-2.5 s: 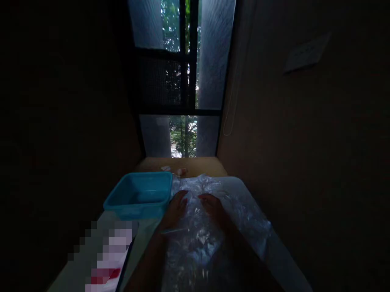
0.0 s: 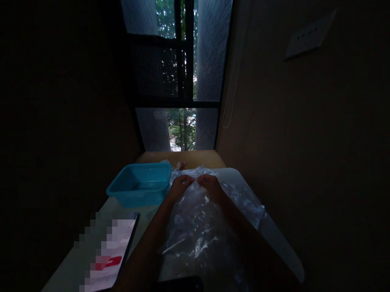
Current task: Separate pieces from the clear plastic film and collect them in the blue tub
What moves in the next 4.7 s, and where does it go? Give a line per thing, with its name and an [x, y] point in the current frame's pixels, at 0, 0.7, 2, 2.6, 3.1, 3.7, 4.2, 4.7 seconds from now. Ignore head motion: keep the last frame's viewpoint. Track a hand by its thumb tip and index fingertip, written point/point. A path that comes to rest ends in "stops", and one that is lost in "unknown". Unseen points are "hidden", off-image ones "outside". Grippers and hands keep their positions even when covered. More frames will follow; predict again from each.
clear plastic film: [196, 221] [196, 210] [200, 220] [195, 225] [195, 235] [193, 241] [195, 241] [195, 238]
left hand: [194, 179]/[192, 183] [195, 166]/[193, 170] [192, 167]/[191, 167] [178, 172]/[176, 172] [179, 206]/[181, 198] [178, 207]/[178, 204] [177, 207]/[178, 207] [178, 205]/[181, 202]
right hand: [197, 180]/[198, 183] [202, 167]/[203, 172] [206, 176]/[205, 175] [207, 173]/[208, 176] [206, 195]/[201, 193] [206, 206]/[203, 210] [211, 204]/[204, 200] [210, 205]/[205, 197]

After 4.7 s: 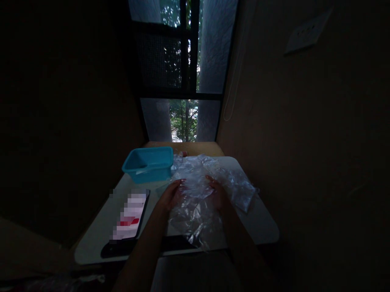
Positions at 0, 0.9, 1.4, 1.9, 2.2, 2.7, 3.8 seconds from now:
left hand: [182, 182]/[184, 180] [186, 187]/[186, 185] [183, 185]/[181, 184] [177, 182]/[179, 184] [163, 178]/[174, 173] [170, 178]/[181, 176] [183, 184]/[180, 173]
right hand: [208, 184]/[204, 178] [207, 188]/[205, 176] [209, 191]/[205, 179] [208, 193]/[206, 178] [210, 183]/[206, 176] [209, 187]/[205, 179] [212, 179]/[203, 181]

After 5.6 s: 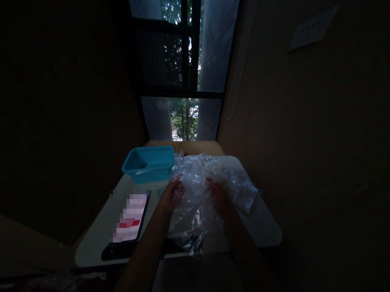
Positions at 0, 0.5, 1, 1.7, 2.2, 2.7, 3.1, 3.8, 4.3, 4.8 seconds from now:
clear plastic film: [196, 208] [196, 207] [195, 211] [197, 206] [192, 209] [194, 208] [193, 207] [195, 207] [198, 206] [205, 204]

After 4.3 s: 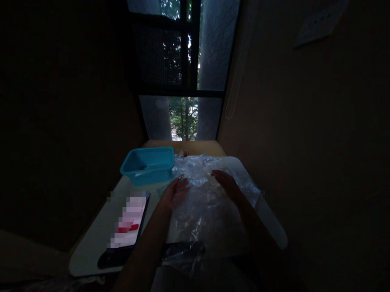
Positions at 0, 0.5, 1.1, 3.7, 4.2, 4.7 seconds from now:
clear plastic film: [200, 209] [207, 207] [201, 205] [199, 195] stops
left hand: [181, 179]/[183, 176] [178, 179]/[181, 176] [178, 179]/[181, 176] [185, 179]/[187, 171] [177, 172]/[185, 170] [185, 178]/[187, 171]
right hand: [215, 178]/[210, 177] [231, 179]/[232, 184] [198, 247]/[197, 232] [206, 179]/[203, 173] unknown

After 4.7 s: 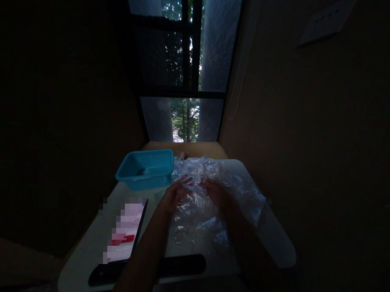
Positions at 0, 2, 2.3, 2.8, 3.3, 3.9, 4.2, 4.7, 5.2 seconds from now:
left hand: [184, 183]/[187, 176] [166, 183]/[172, 182] [169, 180]/[177, 177] [180, 179]/[182, 178] [185, 176]/[185, 180] [183, 187]/[185, 183] stops
right hand: [207, 185]/[202, 182] [209, 188]/[205, 184] [206, 187]/[204, 182] [210, 177]/[212, 172] [211, 172]/[211, 169] [207, 193]/[206, 195] [202, 200]/[203, 200] [201, 194]/[200, 198] [199, 198]/[198, 197]

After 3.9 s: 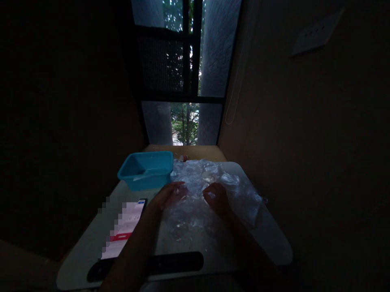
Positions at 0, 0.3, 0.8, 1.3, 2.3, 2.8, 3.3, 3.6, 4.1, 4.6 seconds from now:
left hand: [182, 187]/[184, 183] [181, 188]/[184, 183] [181, 188]/[183, 182] [181, 188]/[183, 181] [180, 188]/[182, 181] [178, 186]/[181, 180] [172, 180]/[179, 180] [176, 185]/[179, 178] [180, 180]/[182, 175] [175, 183]/[177, 178]
right hand: [206, 193]/[204, 195] [200, 200]/[201, 200] [199, 194]/[198, 198] [198, 198]/[196, 197] [200, 191]/[198, 201] [202, 188]/[203, 189] [209, 193]/[209, 192] [212, 187]/[210, 187] [210, 187]/[209, 184] [209, 184]/[209, 184]

